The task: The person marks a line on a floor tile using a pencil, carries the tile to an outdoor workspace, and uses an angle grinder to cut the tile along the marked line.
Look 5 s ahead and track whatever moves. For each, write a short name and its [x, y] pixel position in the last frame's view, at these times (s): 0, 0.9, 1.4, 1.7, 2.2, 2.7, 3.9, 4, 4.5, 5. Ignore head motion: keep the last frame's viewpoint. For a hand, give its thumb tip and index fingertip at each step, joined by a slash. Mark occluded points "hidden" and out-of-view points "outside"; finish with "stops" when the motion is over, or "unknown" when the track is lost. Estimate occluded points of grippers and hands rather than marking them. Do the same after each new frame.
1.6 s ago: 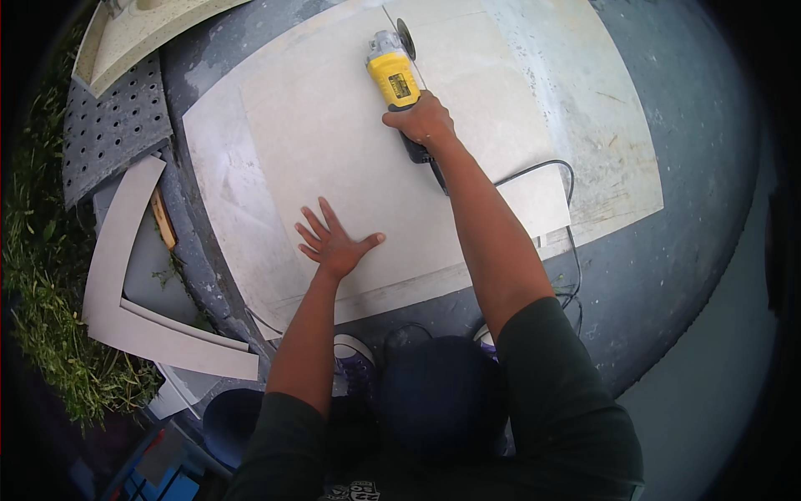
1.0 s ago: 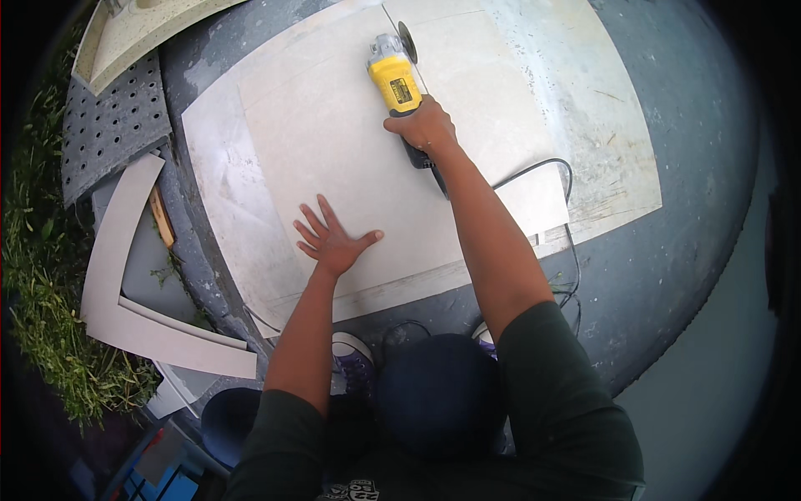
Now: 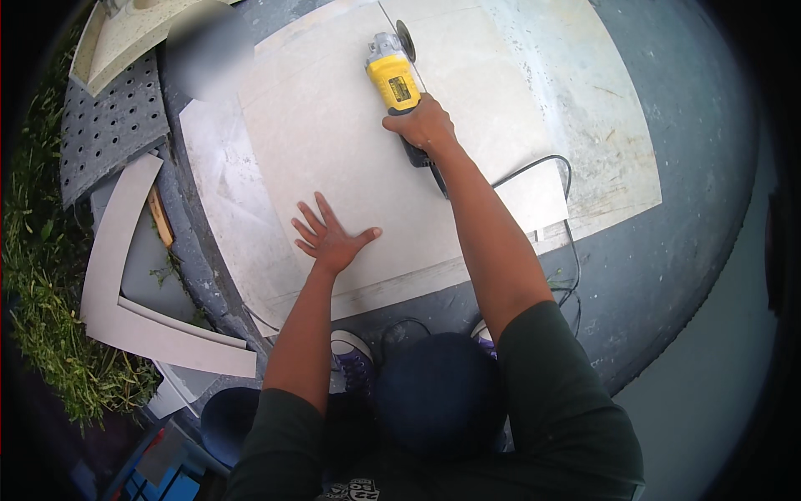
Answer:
yellow corded angle grinder: [396, 88] [410, 118] [401, 96] [401, 96] [401, 97] [411, 117] [414, 128] [419, 142] [410, 115] [409, 114]
right hand: [387, 127]/[417, 111] [402, 159]/[430, 137] [394, 137]/[423, 120] [392, 136]/[422, 120] [393, 137]/[423, 121] [402, 159]/[430, 139] [406, 172]/[434, 149] [411, 183]/[438, 159] [401, 156]/[429, 136] [400, 157]/[429, 136]

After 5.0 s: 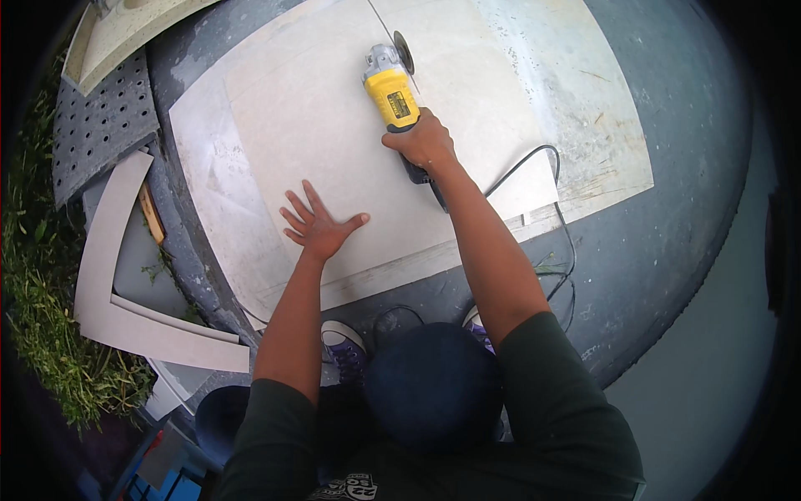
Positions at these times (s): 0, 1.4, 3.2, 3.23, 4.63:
yellow corded angle grinder: [394, 100] [399, 111] [401, 118] [401, 119] [410, 130]
right hand: [386, 143]/[416, 122] [391, 154]/[420, 133] [394, 162]/[422, 140] [394, 162]/[422, 141] [401, 174]/[429, 152]

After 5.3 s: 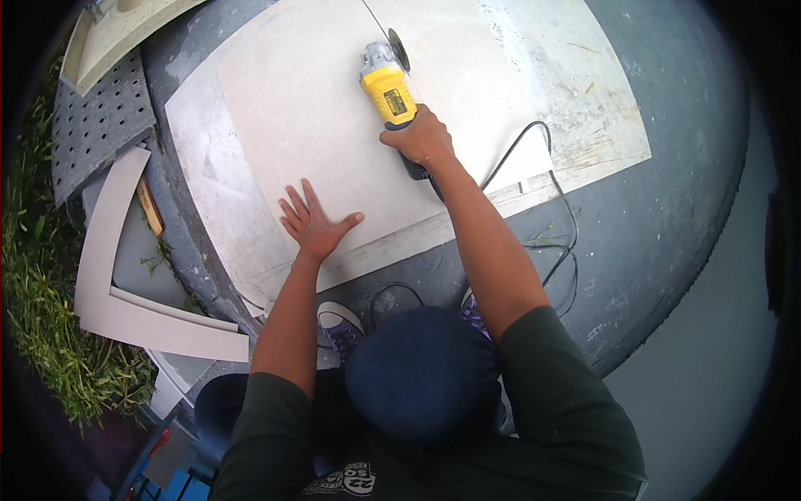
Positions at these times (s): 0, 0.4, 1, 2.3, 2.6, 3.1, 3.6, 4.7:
yellow corded angle grinder: [390, 98] [392, 101] [395, 106] [400, 116] [405, 126] [410, 136] [415, 147] [423, 167]

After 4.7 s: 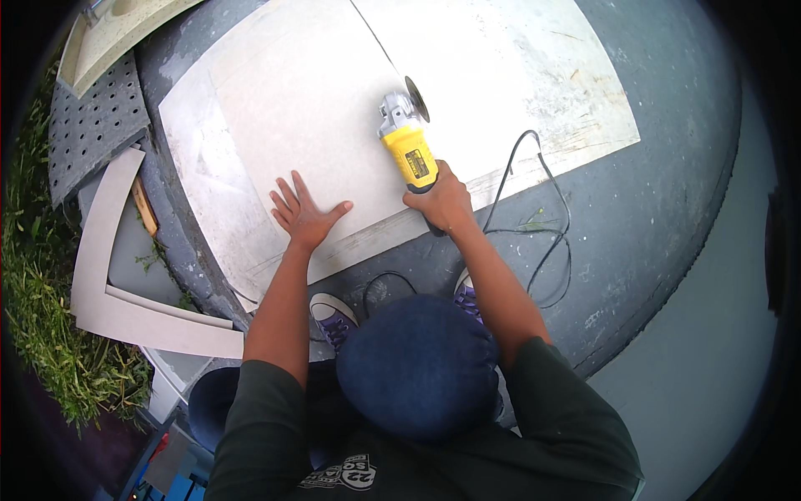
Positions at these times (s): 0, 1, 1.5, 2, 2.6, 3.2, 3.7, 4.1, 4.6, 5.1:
yellow corded angle grinder: [412, 155] [416, 165] [395, 121] [383, 99] [384, 103] [388, 109] [392, 110] [384, 105] [382, 104] [388, 114]
right hand: [407, 198]/[432, 171] [410, 207]/[436, 179] [391, 163]/[417, 140] [378, 140]/[406, 120] [379, 146]/[407, 125] [383, 150]/[411, 127] [387, 149]/[416, 127] [379, 148]/[407, 127] [377, 148]/[405, 126] [386, 160]/[411, 139]

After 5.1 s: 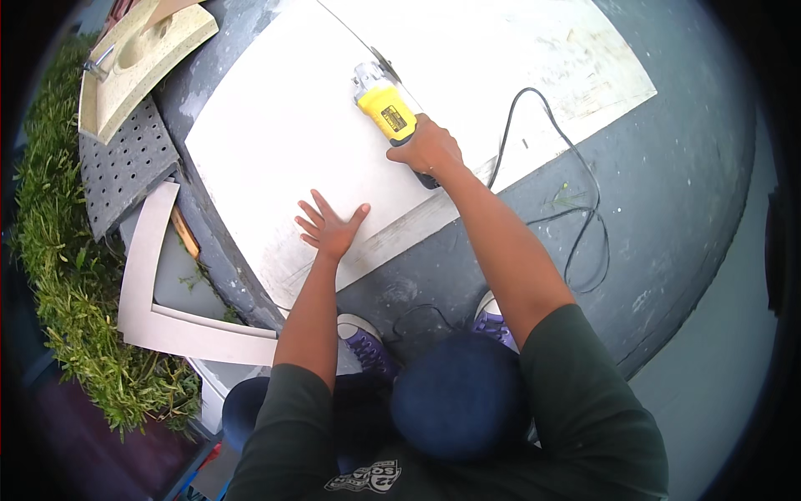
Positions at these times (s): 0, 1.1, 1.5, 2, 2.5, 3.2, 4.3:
yellow corded angle grinder: [389, 114] [389, 113] [389, 113] [394, 122] [410, 141] [422, 157] [437, 178]
right hand: [394, 158]/[418, 135] [392, 155]/[416, 133] [391, 155]/[416, 130] [398, 166]/[423, 140] [413, 186]/[436, 159] [424, 201]/[447, 171] [440, 221]/[461, 186]

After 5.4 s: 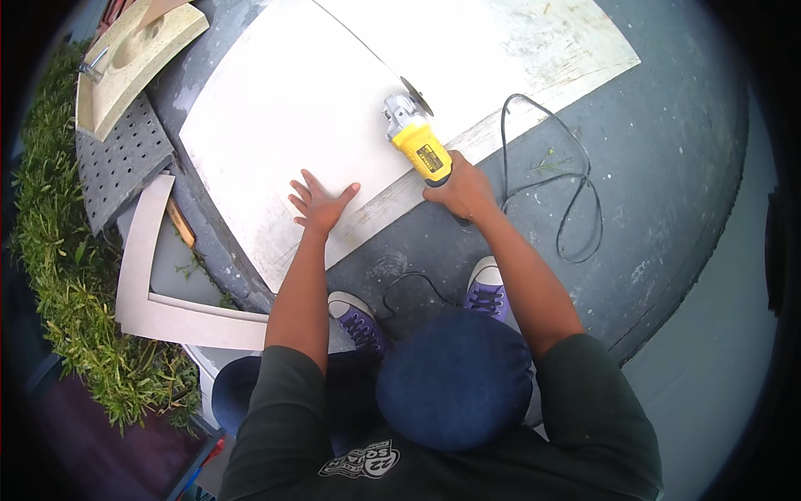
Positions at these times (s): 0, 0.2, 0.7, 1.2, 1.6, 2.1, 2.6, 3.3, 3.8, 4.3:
yellow corded angle grinder: [423, 152] [424, 155] [433, 166] [437, 170] [442, 177] [444, 182] [449, 187] [450, 190] [451, 191] [443, 178]
right hand: [428, 193]/[448, 161] [430, 196]/[450, 164] [437, 206]/[457, 176] [441, 210]/[462, 178] [444, 215]/[464, 185] [447, 221]/[469, 187] [452, 227]/[475, 189] unknown

